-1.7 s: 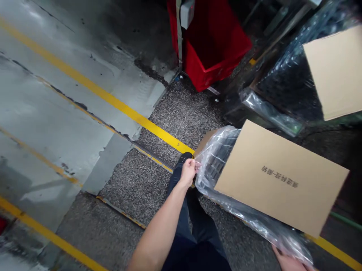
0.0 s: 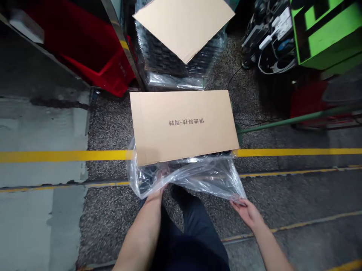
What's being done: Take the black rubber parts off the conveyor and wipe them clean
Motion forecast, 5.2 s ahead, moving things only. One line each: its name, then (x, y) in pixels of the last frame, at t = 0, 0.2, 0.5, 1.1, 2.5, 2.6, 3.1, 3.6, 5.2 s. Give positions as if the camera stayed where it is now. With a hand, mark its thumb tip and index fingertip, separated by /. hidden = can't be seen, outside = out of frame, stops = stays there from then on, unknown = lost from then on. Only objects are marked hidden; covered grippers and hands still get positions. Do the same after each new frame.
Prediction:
large clear plastic bag: (187, 175) (186, 178) (189, 172) (186, 177) (150, 120) (128, 97) (166, 102) (172, 115) (183, 131)
right hand: (238, 201)/(239, 199) (234, 201)/(236, 200) (236, 195)/(235, 201) (216, 161)/(216, 164) (214, 109)/(219, 113) (213, 87)/(219, 87) (176, 99)/(176, 97) (191, 107)/(189, 106) (226, 138)/(223, 123)

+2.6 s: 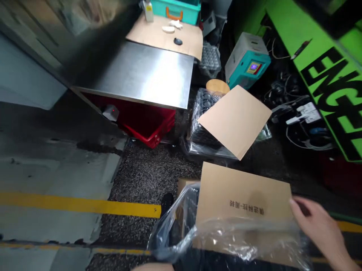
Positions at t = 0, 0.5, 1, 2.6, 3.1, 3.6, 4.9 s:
large clear plastic bag: (221, 237) (217, 187) (217, 193) (254, 250) outside outside outside
left hand: (185, 253)/(188, 254) (201, 184)/(198, 183) (198, 182)/(196, 180) outside/(197, 247) outside outside outside/(272, 256)
right hand: (284, 201)/(286, 197) (239, 199)/(233, 190) (234, 183)/(229, 176) (308, 270)/(293, 236) outside/(356, 266) (353, 256)/(348, 257) outside/(346, 249)

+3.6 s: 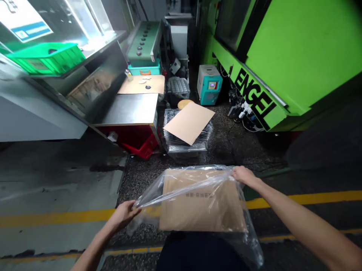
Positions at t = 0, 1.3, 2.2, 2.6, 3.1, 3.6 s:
large clear plastic bag: (198, 199) (198, 194) (216, 195) (215, 197) (219, 193) (208, 191)
left hand: (141, 209)/(137, 212) (201, 194)/(196, 186) (189, 182)/(189, 184) (178, 171)/(177, 168) (184, 168)/(182, 170) (230, 189)/(223, 177)
right hand: (233, 175)/(235, 177) (229, 171)/(225, 170) (248, 190)/(256, 191) (259, 204)/(270, 209) (258, 200)/(259, 204) (231, 180)/(226, 177)

